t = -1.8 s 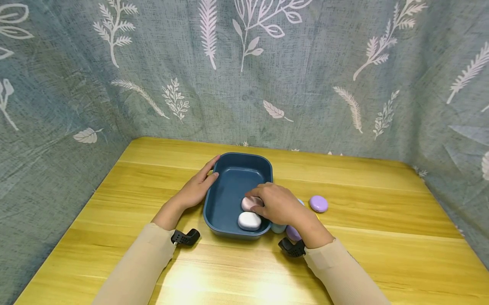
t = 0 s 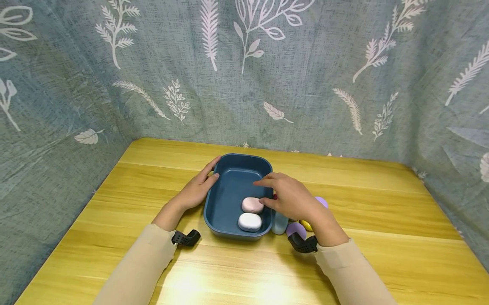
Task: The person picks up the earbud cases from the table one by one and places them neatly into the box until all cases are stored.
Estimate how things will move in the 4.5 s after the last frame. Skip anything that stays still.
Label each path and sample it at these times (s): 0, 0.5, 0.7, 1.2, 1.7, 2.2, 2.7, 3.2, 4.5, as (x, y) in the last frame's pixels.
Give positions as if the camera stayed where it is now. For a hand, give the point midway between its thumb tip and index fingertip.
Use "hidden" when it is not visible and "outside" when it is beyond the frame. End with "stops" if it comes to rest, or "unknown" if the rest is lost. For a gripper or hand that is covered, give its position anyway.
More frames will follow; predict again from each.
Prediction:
right hand: (261, 193) (266, 188) (270, 186) (277, 181) (280, 183) (280, 189) (278, 195) stops

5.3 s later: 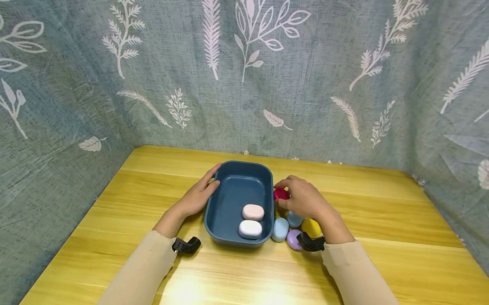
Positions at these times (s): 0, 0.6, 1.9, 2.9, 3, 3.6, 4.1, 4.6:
dark red earbud case: (282, 196) (283, 193) (281, 187) (268, 190) (267, 190) (259, 191) (257, 192) (257, 194)
right hand: (281, 194) (281, 191) (279, 185) (266, 191) (265, 191) (259, 191) stops

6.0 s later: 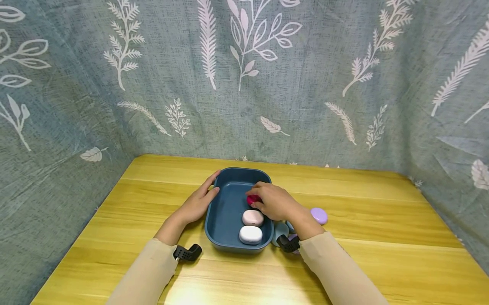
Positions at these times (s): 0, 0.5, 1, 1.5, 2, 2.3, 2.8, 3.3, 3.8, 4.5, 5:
right hand: (254, 199) (254, 199) (253, 200) (253, 200) (253, 200) (254, 199) (255, 198) (258, 196) (264, 194) (279, 198) (286, 203)

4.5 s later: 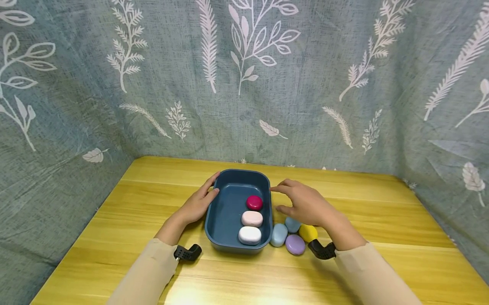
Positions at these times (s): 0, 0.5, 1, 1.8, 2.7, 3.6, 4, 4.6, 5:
light blue earbud case: (293, 224) (293, 224) (293, 224) (293, 224) (292, 219) (290, 212) (289, 208) (285, 201) (282, 197)
right hand: (278, 199) (284, 204) (290, 215) (291, 221) (290, 219) (288, 213) (286, 209) (282, 201) (279, 196)

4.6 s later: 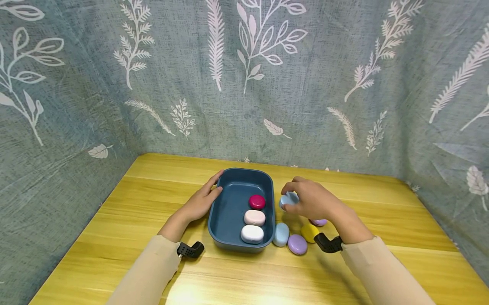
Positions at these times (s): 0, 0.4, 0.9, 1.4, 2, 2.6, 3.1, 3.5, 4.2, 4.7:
light blue earbud case: (290, 201) (286, 196) (280, 191) (274, 186) (267, 183) (261, 183) (257, 182) (255, 183) (253, 185) (253, 187)
right hand: (286, 200) (283, 195) (278, 190) (273, 185) (266, 182) (261, 182) (256, 182) (253, 182) stops

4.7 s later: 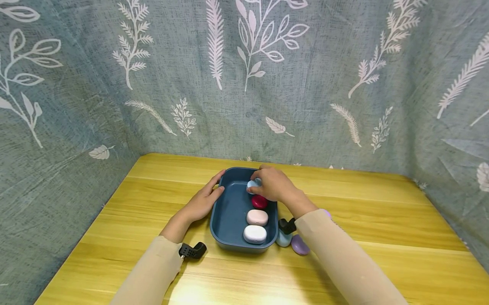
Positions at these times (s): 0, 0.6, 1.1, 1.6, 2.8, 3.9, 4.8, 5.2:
right hand: (255, 185) (254, 186) (253, 187) (254, 187) (260, 183) (275, 190) (288, 203) (290, 213)

